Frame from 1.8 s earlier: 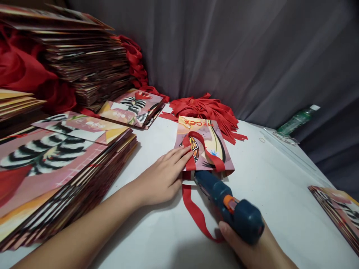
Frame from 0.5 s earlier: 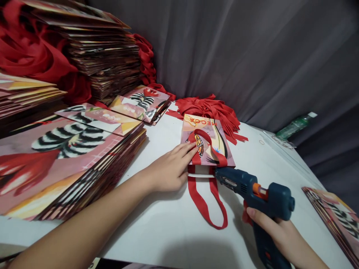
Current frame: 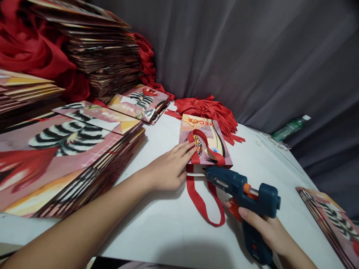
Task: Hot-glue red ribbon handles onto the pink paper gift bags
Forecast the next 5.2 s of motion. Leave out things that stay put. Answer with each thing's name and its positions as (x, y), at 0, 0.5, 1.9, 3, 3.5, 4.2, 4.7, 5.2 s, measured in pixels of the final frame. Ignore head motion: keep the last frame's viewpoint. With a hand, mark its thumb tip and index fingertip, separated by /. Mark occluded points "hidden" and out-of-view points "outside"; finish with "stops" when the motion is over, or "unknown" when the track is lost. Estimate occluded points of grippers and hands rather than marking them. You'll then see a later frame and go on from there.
blue hot glue gun: (250, 202) (225, 193) (295, 199) stops
left hand: (183, 172)/(197, 149) (183, 175)/(198, 149) (188, 165)/(197, 142) unknown
right hand: (239, 205)/(230, 202) (215, 196)/(213, 195) (297, 190)/(292, 200) (218, 159)/(211, 159) (218, 160)/(210, 160) (221, 166)/(212, 159) (202, 176)/(207, 167) (201, 174)/(207, 170)

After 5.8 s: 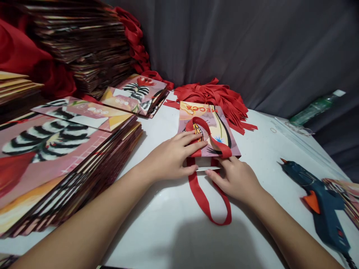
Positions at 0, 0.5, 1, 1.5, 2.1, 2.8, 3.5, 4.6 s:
left hand: (194, 164)/(207, 143) (194, 163)/(206, 143) (194, 162)/(206, 142) (193, 163)/(206, 142) (193, 163)/(206, 142) (198, 164)/(205, 142) (195, 160)/(208, 136) (197, 169)/(193, 165)
right hand: (208, 170)/(216, 162) (228, 180)/(224, 182) (216, 183)/(216, 181) (201, 197)/(198, 180) (206, 189)/(206, 184) (222, 175)/(217, 173) (213, 170)/(212, 173) (203, 159)/(200, 160)

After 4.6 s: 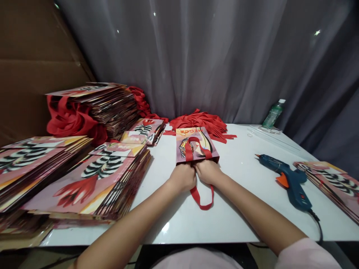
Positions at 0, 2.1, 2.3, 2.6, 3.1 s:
left hand: (194, 174)/(193, 173) (198, 175)/(188, 173) (195, 175)/(188, 172) (197, 175)/(192, 169) (202, 171)/(194, 173)

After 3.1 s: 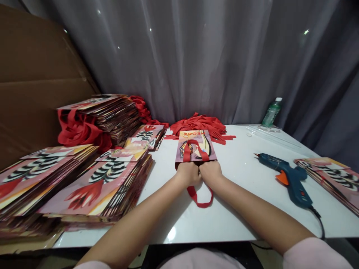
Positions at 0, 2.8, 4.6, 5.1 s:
left hand: (202, 173)/(195, 175) (204, 182)/(195, 178) unknown

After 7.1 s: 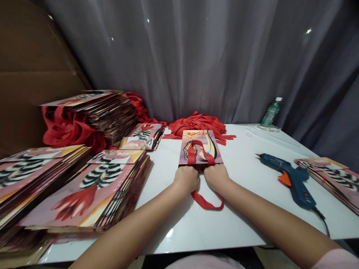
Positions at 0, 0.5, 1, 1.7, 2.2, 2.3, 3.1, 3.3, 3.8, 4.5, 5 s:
pink paper gift bag with red ribbon handles: (200, 149) (200, 150) (199, 150) (198, 148) (197, 149) (197, 148) (193, 151) (190, 154) (189, 156) (187, 156) (184, 162)
left hand: (197, 175)/(195, 175) (193, 174)/(188, 178) (187, 177)/(189, 177) (189, 173)/(198, 165) (189, 171)/(195, 165) (189, 171)/(195, 164) (184, 173)/(190, 169) (186, 174)/(191, 168) (188, 173)/(193, 164) (201, 181)/(202, 171) (205, 184)/(205, 171)

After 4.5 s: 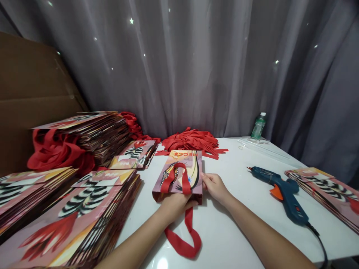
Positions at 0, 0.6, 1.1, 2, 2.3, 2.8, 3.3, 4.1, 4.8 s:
pink paper gift bag with red ribbon handles: (180, 174) (176, 181) (182, 178) (193, 161) (186, 182) (188, 202) (204, 184) (189, 164) (191, 166)
left hand: (195, 201)/(196, 190) (198, 205)/(199, 189) (195, 217)/(200, 208) (170, 174)/(174, 177) (171, 171)/(172, 169) (175, 173)/(177, 179) (191, 192)/(194, 188) (184, 185)/(182, 172) (168, 181)/(178, 167)
right hand: (200, 173)/(205, 187) (199, 174)/(202, 184) (197, 180)/(195, 174) (203, 172)/(204, 162) (197, 193)/(192, 183) (202, 175)/(207, 174) (220, 158)/(221, 159) (197, 182)/(200, 169) (217, 167)/(209, 157)

